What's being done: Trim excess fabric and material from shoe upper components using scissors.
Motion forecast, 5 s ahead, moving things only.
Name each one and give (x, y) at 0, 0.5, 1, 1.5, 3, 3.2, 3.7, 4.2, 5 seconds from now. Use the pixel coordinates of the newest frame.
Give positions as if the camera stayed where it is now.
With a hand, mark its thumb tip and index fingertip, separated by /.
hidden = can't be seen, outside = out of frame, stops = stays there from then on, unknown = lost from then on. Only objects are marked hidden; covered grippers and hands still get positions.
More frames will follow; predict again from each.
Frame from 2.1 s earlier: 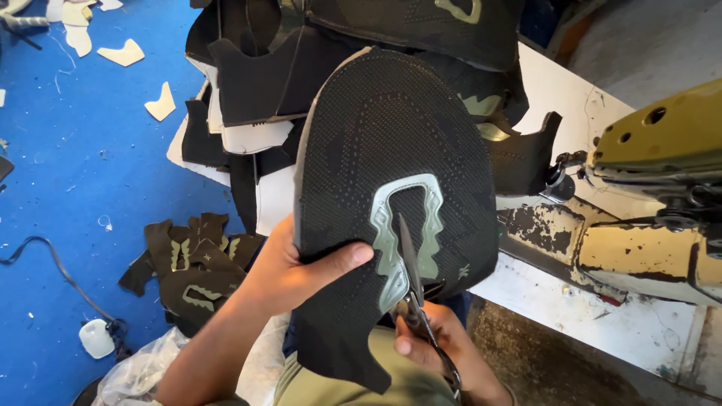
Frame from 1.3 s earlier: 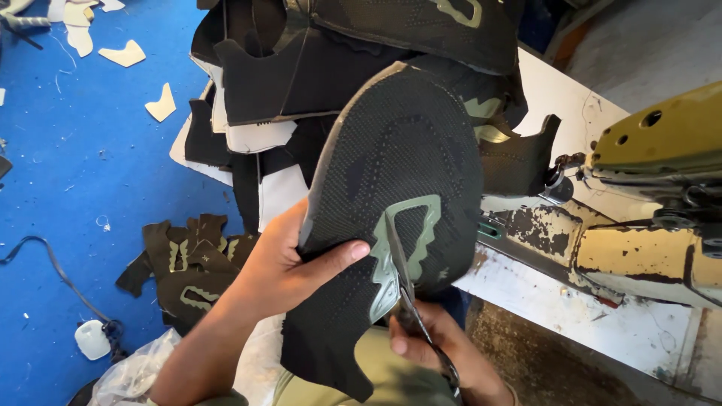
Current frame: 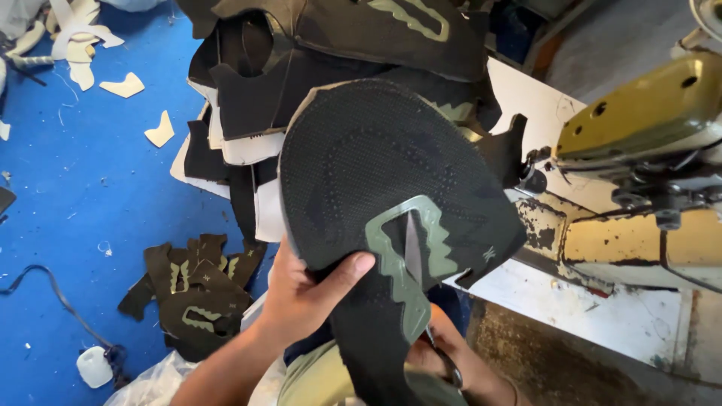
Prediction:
large metal scissors: (420, 288) (420, 300) (404, 294) (400, 306) (394, 288) (396, 297) (400, 290) (393, 234) (387, 237)
black shoe upper with green trim: (389, 220) (395, 215) (381, 223) (373, 239) (370, 241) (367, 254) (369, 235) (375, 208) (374, 210)
left hand: (361, 260)/(353, 224) (362, 250)/(364, 211) (353, 251)/(353, 210) (353, 267)/(359, 230) (333, 254)/(335, 210) (340, 268)/(349, 229) (329, 256)/(337, 185) (340, 235)/(345, 206) (344, 242)/(348, 205)
right hand: (406, 350)/(383, 298) (410, 338)/(414, 317) (393, 343)/(398, 334) (389, 356)/(368, 303) (385, 331)/(368, 277) (391, 344)/(366, 276) (411, 337)/(390, 283) (376, 295)/(361, 262) (386, 295)/(368, 267)

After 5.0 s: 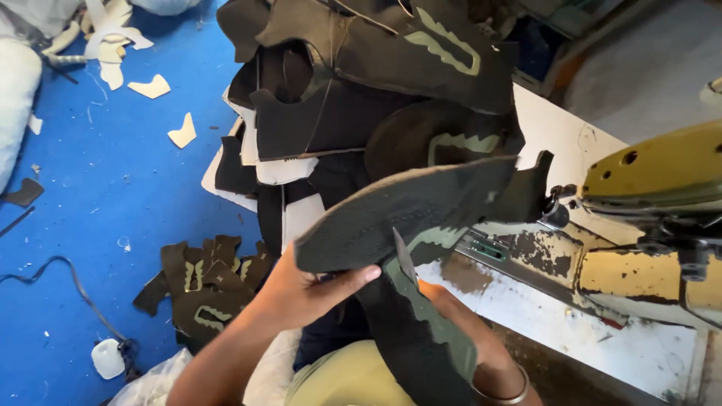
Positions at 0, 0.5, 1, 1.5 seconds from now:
large metal scissors: (407, 264) (414, 246) (422, 240) (407, 240)
black shoe upper with green trim: (400, 246) (411, 234) (412, 238) (396, 234)
left hand: (371, 277)/(375, 240) (366, 262)/(367, 201) (383, 270)/(378, 219) (371, 250)/(371, 205)
right hand: (408, 322)/(388, 292) (397, 388)/(385, 352) (406, 379)/(400, 353) (409, 315)/(407, 280)

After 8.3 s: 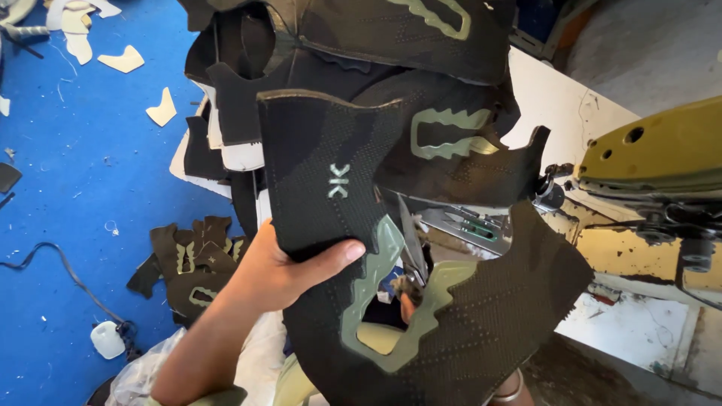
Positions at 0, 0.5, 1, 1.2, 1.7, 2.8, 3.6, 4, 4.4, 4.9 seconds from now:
large metal scissors: hidden hidden (411, 241) (409, 240) (406, 251) (443, 252) (543, 253) (550, 261) (463, 262) (426, 292)
black shoe upper with green trim: (378, 288) (367, 277) (371, 277) (367, 277) (128, 279) hidden (168, 282) stops
black shoe upper with green trim: (408, 28) (408, 28) (408, 28) (408, 28) (408, 28) outside (413, 207) (409, 223) (313, 166) (312, 151)
left hand: (353, 253)/(357, 234) (353, 247)/(355, 230) (360, 254)/(363, 235) (355, 252)/(361, 230) (106, 282)/(103, 257) (405, 26)/outside (333, 283)/(338, 221) (346, 291)/(353, 275) (321, 236)/(323, 195) (368, 247)/(365, 219)

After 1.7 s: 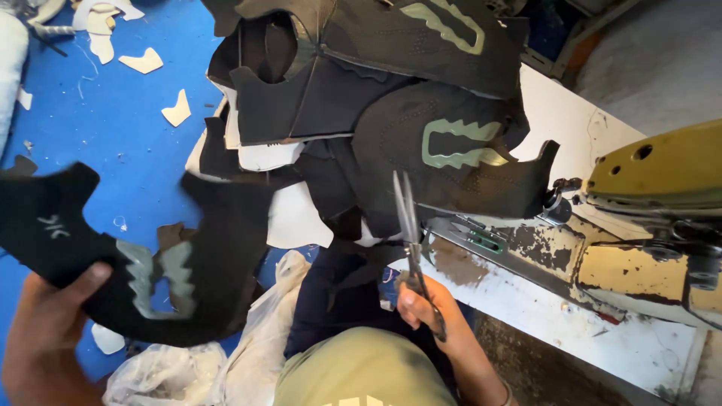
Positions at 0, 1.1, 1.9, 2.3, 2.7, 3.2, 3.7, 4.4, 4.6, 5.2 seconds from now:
large metal scissors: (414, 257) (451, 259) (551, 263) (558, 272) (471, 271) (433, 298) (431, 244) (420, 248) (426, 256) (424, 293)
black shoe upper with green trim: (141, 271) hidden (185, 271) stops
black shoe upper with green trim: (426, 39) (459, 1) (425, 212) (420, 228) (331, 167) (331, 152) (340, 170) (341, 169) (355, 174) (380, 182)
left hand: (122, 272)/(120, 248) (424, 39)/outside (344, 282)/(350, 222) (356, 291)/(362, 276) (334, 235)/(338, 197) (380, 248)/(378, 221) (389, 258)/(384, 230) (368, 245)/(371, 224) (378, 257)/(378, 237) (365, 255)/(368, 231)
right hand: (407, 295)/(410, 305) (431, 303)/(433, 306) (459, 301)/(471, 235) (465, 293)/(468, 258) (455, 302)/(444, 300) (416, 341)/(403, 302) (370, 365)/(363, 305) (411, 342)/(412, 302) (411, 340)/(401, 293) (415, 336)/(401, 311)

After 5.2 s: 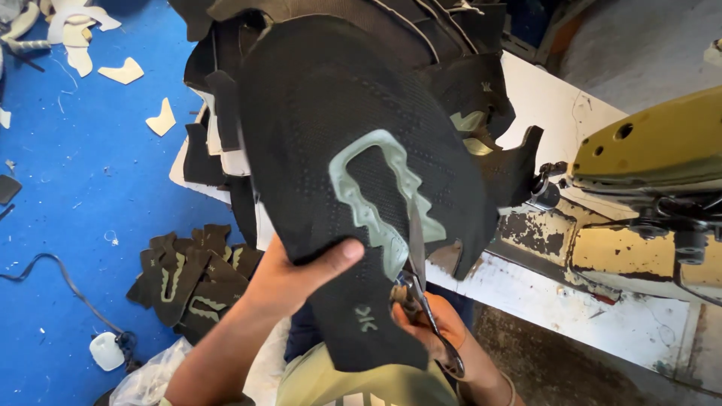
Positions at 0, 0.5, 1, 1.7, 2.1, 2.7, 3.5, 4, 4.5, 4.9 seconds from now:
large metal scissors: (415, 284) (412, 290) (409, 295) (414, 293) (414, 301) (427, 288) (417, 289) (424, 288) (430, 264) (424, 293)
black shoe upper with green trim: (361, 175) (370, 178) (373, 184) (394, 206) (405, 222) (400, 210) (400, 225) (401, 232) (408, 231) (406, 239)
left hand: (351, 249)/(353, 225) (341, 239)/(344, 225) (344, 244)/(347, 220) (355, 253)/(363, 208) (365, 272)/(376, 238) (362, 264)/(364, 212) (369, 252)/(376, 202) (373, 264)/(378, 230) (369, 256)/(367, 194) (372, 256)/(380, 202)
right hand: (409, 328)/(393, 303) (397, 341)/(412, 345) (395, 346)/(408, 346) (404, 340)/(415, 341) (406, 356)/(396, 325) (402, 340)/(411, 336) (402, 340)/(402, 326) (410, 343)/(398, 292) (425, 337)/(405, 285) (416, 339)/(396, 298)

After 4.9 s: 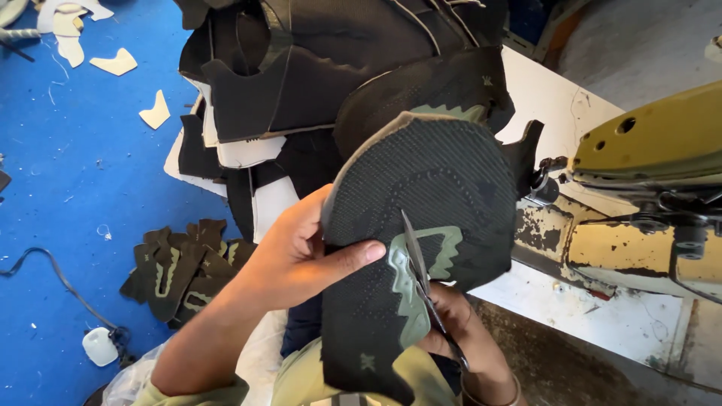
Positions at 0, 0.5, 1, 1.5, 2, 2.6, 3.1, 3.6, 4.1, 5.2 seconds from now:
large metal scissors: (424, 291) (428, 336) (481, 308) (416, 303) (412, 283) (411, 273) (425, 286) (416, 244) (401, 286) (557, 282)
black shoe upper with green trim: (408, 237) (287, 126) (327, 171) (359, 213) (375, 233) (378, 228) (397, 234) (387, 235) (326, 212) (323, 177)
left hand: (374, 254)/(382, 200) (254, 180)/(204, 119) (291, 209)/(274, 164) (320, 240)/(316, 189) (347, 259)/(337, 197) (353, 262)/(350, 205) (344, 250)/(343, 202) (359, 270)/(358, 208) (275, 222)/(231, 173) (236, 178)/(196, 139)
right hand: (417, 337)/(397, 296) (419, 361)/(425, 348) (478, 357)/(468, 344) (434, 362)/(423, 339) (415, 340)/(378, 281) (416, 332)/(386, 267) (446, 326)/(411, 273) (394, 381)/(369, 323) (412, 331)/(396, 294) (470, 314)/(471, 292)

